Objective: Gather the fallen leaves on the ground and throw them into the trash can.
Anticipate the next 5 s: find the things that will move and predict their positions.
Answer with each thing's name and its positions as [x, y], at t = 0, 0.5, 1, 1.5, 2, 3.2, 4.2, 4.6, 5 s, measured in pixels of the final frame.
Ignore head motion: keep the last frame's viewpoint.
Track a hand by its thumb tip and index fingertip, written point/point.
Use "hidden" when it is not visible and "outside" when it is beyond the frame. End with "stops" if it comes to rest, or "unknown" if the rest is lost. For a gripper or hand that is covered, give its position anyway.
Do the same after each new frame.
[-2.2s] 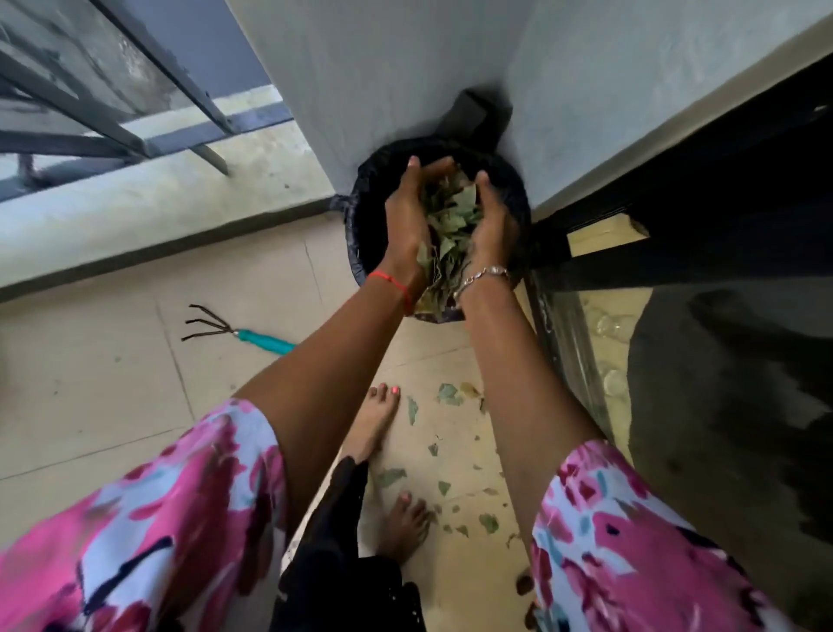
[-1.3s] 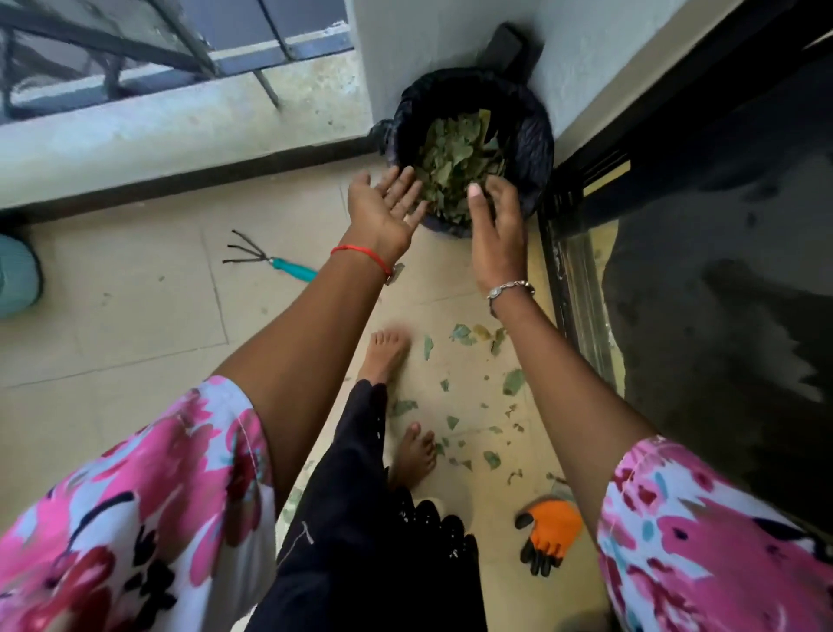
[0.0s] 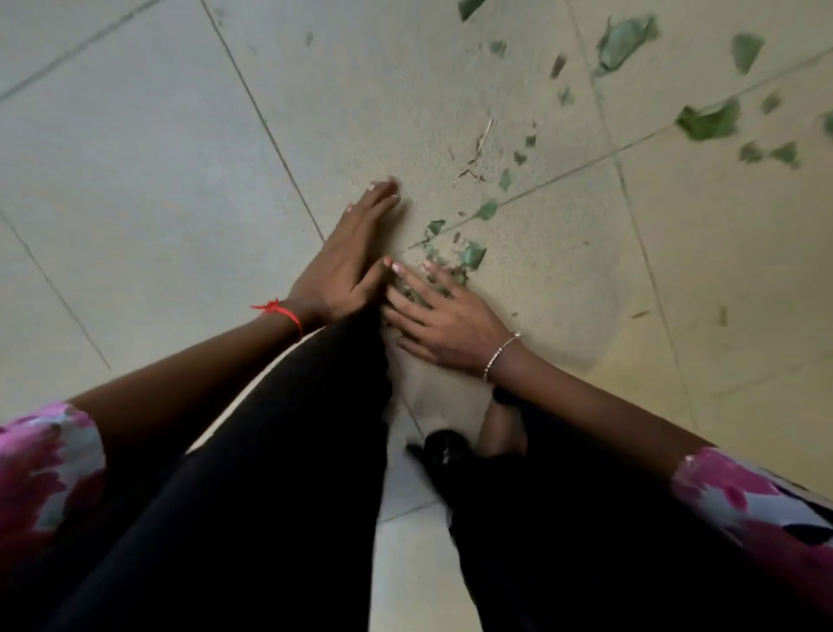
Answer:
bunch of fallen green leaves: [449, 261] [486, 59] [533, 36] outside outside outside outside outside outside
left hand: [394, 255]/[393, 203] [470, 12]/outside outside outside outside outside outside outside outside
right hand: [406, 327]/[401, 298] [486, 74]/[481, 15] [503, 112]/[518, 31] [568, 20]/outside outside outside [823, 6]/outside [789, 59]/outside outside

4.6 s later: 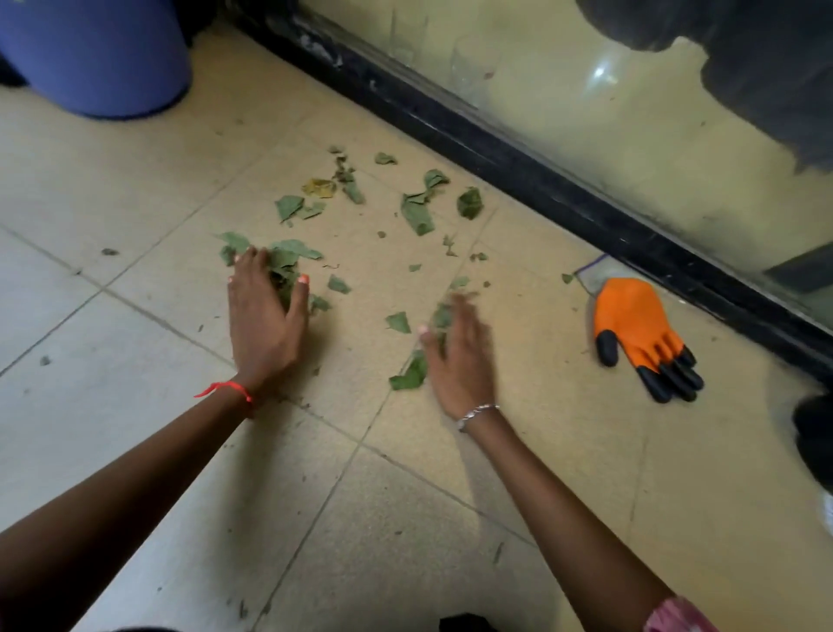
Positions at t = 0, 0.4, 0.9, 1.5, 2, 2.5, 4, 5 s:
bunch of fallen green leaves: [279, 271] [280, 268] [283, 270] [280, 277] [284, 272] [288, 262] [282, 299] [250, 353]
left hand: [303, 272]/[261, 245] [307, 274]/[259, 241] [307, 272]/[259, 239] [302, 271]/[253, 238] [297, 267]/[249, 235] [297, 267]/[244, 231] [212, 261]/[200, 229] [185, 278]/[227, 265]
right hand: [420, 322]/[449, 287] [536, 268]/[581, 257] [459, 244]/[505, 228] [407, 195]/[431, 169] [340, 168]/[349, 136] [299, 217]/[279, 209] [298, 262]/[305, 232] [266, 329]/[276, 281]

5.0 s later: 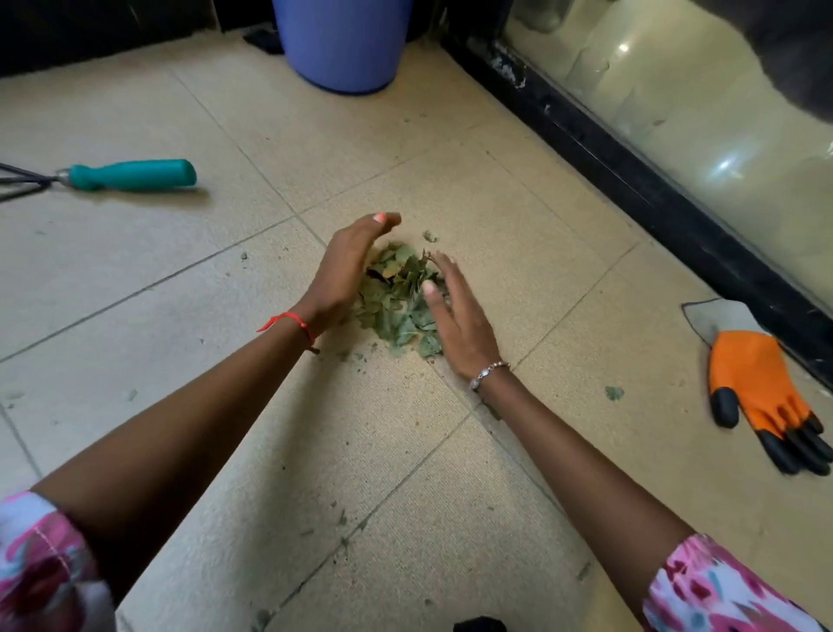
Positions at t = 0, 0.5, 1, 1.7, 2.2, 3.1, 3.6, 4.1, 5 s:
bunch of fallen green leaves: [400, 300] [403, 320] [410, 325] [412, 324] [415, 327] [409, 303] [385, 316] [428, 293] outside
left hand: [383, 216]/[404, 221] [368, 261]/[365, 240] [407, 298]/[415, 279] [407, 303]/[411, 279] [414, 309]/[412, 281] [392, 292]/[414, 282] [364, 278]/[377, 271] [395, 74]/[437, 26] outside
right hand: [426, 280]/[435, 247] [393, 266]/[369, 260] [419, 293]/[423, 277] [437, 369]/[492, 347] [604, 348]/[651, 350] [396, 292]/[407, 274] [386, 286]/[369, 274] [446, 122]/[412, 116] outside

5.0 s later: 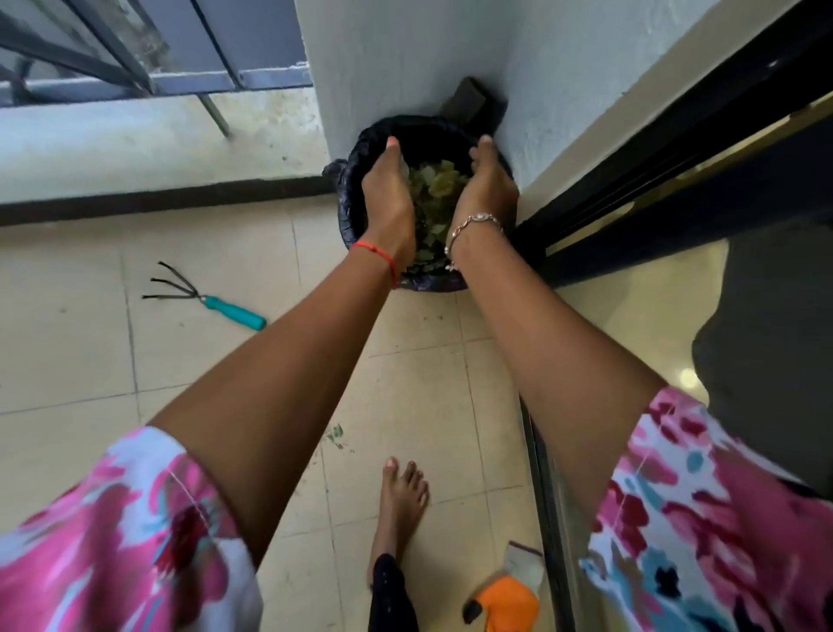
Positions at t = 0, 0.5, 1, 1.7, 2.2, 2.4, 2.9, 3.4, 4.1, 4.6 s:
small leaf scraps: [335, 437] [335, 437] [335, 437] [335, 437] [332, 434] [337, 418] [283, 458] [223, 502] [224, 507] hidden
left hand: [416, 286]/[420, 313] [251, 271]/[276, 261] [88, 564]/[105, 571] [212, 519]/[224, 521] [257, 469]/[268, 462] [258, 470]/[272, 458] [202, 507]/[221, 484] [168, 542]/[186, 516] [153, 514]/[168, 512] [159, 511]/[176, 508]
right hand: [480, 143]/[462, 151] [450, 216]/[422, 202] [246, 576]/[227, 585] [216, 556]/[270, 519] [273, 461]/[324, 433] [296, 437]/[340, 407] [226, 511]/[237, 476] [173, 556]/[192, 514] [183, 570]/[182, 535] [200, 581]/[214, 561]

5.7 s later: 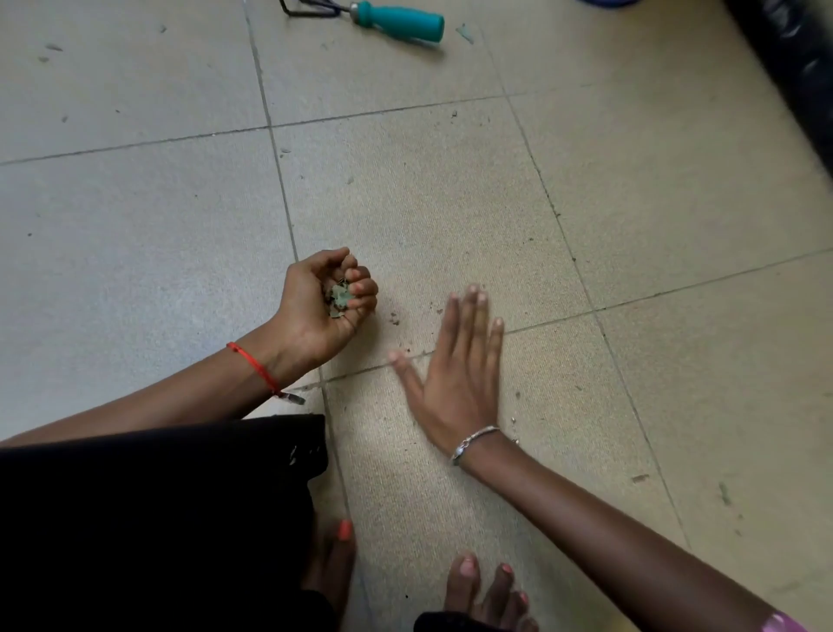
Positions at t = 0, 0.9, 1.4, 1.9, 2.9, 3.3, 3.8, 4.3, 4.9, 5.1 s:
small leaf scraps: [338, 298] [282, 191] [308, 216] [298, 266] [220, 269] [325, 153] [253, 118] [128, 67] hidden hidden
left hand: [350, 256]/[344, 266] [294, 163]/[279, 173] [323, 185]/[308, 197] [313, 225]/[298, 241] [236, 225]/[220, 239] [329, 125]/[351, 109] [282, 96]/[255, 132] [168, 54]/[143, 73] [56, 84]/[30, 87] [9, 92]/[13, 113]
right hand: [395, 348]/[457, 293] [395, 147]/[419, 107] [460, 261]/[441, 251] [441, 250]/[457, 215] [413, 264]/[403, 266] [342, 129]/[316, 109] [456, 49]/[452, 30] [390, 24]/[395, 9] outside [99, 40]/[134, 2]

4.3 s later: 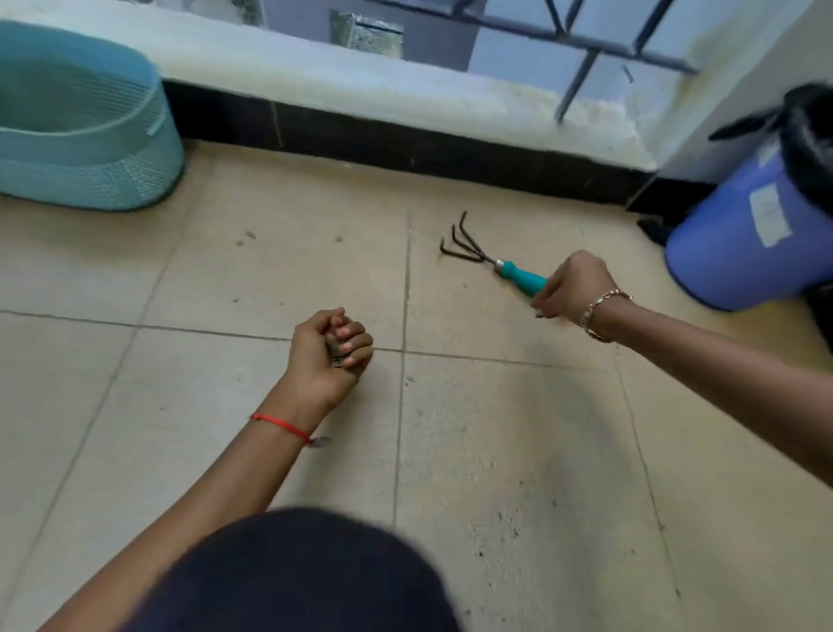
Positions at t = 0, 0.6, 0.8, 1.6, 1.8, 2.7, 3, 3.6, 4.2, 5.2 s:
left hand: [356, 311]/[332, 329] [243, 281]/[227, 292] [203, 277]/[202, 305] [197, 283]/[198, 315] [209, 284]/[205, 316] [607, 174]/[622, 125] outside outside unknown
right hand: [536, 304]/[541, 290] [314, 237]/[305, 224] [287, 242]/[324, 214] [274, 316]/[263, 316] [296, 339]/[273, 339] outside outside outside unknown

